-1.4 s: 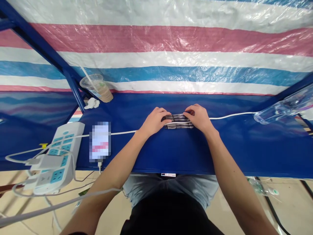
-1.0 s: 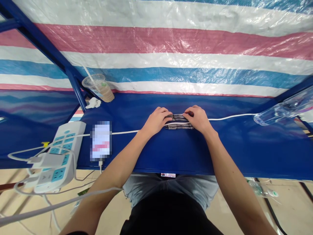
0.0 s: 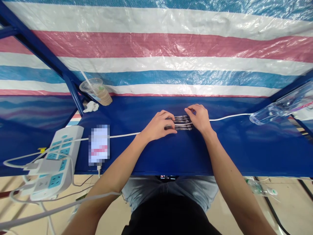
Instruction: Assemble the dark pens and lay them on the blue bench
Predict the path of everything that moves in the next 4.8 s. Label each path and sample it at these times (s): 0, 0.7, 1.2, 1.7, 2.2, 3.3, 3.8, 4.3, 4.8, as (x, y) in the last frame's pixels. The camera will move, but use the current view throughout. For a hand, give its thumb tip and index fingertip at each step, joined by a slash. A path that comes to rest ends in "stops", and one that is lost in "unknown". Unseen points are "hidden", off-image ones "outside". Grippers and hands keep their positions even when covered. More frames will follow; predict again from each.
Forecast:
dark pen: (178, 129) (180, 131) (181, 132) (172, 116) (173, 116) (172, 117) (172, 116) (171, 114) (172, 114)
left hand: (176, 132)/(173, 130) (178, 137)/(173, 132) (178, 134)/(176, 133) (172, 118)/(171, 114) (168, 114)/(170, 117) (171, 118)/(172, 118) (170, 114)/(169, 119) (170, 115)/(169, 113) (169, 116)/(168, 113)
right hand: (186, 108)/(186, 111) (194, 102)/(191, 108) (195, 102)/(190, 109) (178, 117)/(173, 117) (180, 116)/(172, 118) (176, 117)/(174, 121) (173, 117)/(173, 121) (176, 116)/(174, 118) (176, 115)/(173, 114)

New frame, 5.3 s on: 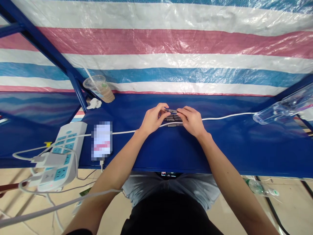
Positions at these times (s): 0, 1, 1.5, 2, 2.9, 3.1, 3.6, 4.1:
left hand: (170, 113)/(168, 109) (168, 111)/(168, 113) (171, 114)/(166, 117) (172, 114)/(168, 115) (168, 110)/(165, 117) (164, 107)/(164, 112) (166, 109)/(166, 112) (170, 113)/(169, 116)
right hand: (178, 113)/(175, 112) (178, 113)/(175, 113) (179, 112)/(174, 113) (178, 113)/(174, 113) (178, 112)/(175, 113) (183, 109)/(181, 110) (180, 111)/(177, 112) (175, 114)/(175, 117)

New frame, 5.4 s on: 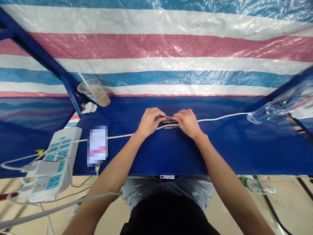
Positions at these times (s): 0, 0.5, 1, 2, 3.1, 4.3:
dark pen: (169, 117) (169, 118) (170, 112) (177, 113) (175, 117) hidden
dark pen: hidden hidden (174, 128) (174, 128) (175, 129) (172, 118)
left hand: (167, 116)/(165, 118) (167, 116)/(165, 122) (162, 110)/(163, 111) (166, 116)/(167, 114) (172, 131)/(170, 128) (169, 121)/(168, 118)
right hand: (173, 116)/(173, 120) (174, 116)/(172, 119) (178, 109)/(175, 111) (193, 98)/(183, 114) (189, 102)/(188, 112) (177, 116)/(175, 118)

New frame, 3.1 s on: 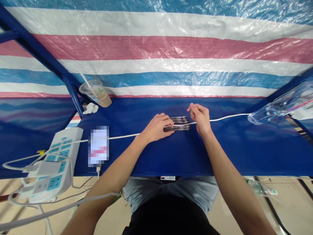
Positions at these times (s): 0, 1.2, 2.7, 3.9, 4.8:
dark pen: (176, 129) (173, 118) (171, 118) stops
left hand: (174, 132)/(171, 129) (170, 121)/(170, 119) (167, 117)/(167, 118) (168, 117)/(167, 120) (171, 120)/(169, 118)
right hand: (190, 102)/(189, 112) (178, 117)/(176, 119) (173, 119)/(171, 119) stops

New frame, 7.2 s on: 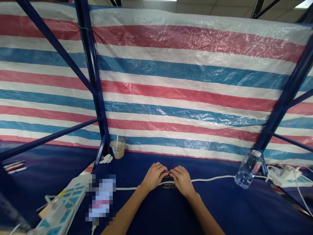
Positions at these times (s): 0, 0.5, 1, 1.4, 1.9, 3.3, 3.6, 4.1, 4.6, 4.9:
left hand: (168, 172)/(168, 173) (170, 175)/(169, 176) (173, 171)/(172, 168) (166, 171)/(166, 168) (169, 173)/(169, 170) (170, 174)/(169, 174) (169, 173)/(168, 175) (165, 168)/(166, 170) (169, 171)/(168, 174) (169, 171)/(168, 175)
right hand: (173, 172)/(170, 173) (175, 175)/(173, 176) (174, 170)/(171, 171) (175, 172)/(172, 172) (175, 173)/(173, 175) (174, 174)/(171, 176) (174, 174)/(171, 175) (180, 169)/(176, 169) (175, 172)/(173, 173) (173, 173)/(171, 173)

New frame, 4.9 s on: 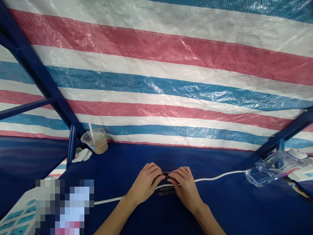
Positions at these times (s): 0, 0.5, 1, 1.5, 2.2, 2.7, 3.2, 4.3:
dark pen: (166, 174) (165, 175) (165, 176) (165, 175) (168, 172) (168, 175) (168, 176) (173, 173)
right hand: (169, 177)/(167, 177) (170, 176)/(167, 177) (170, 176)/(169, 178) (170, 176)/(168, 179) (170, 174)/(170, 175) (171, 176)/(170, 178) (171, 177)/(170, 175) (188, 163)/(180, 171)

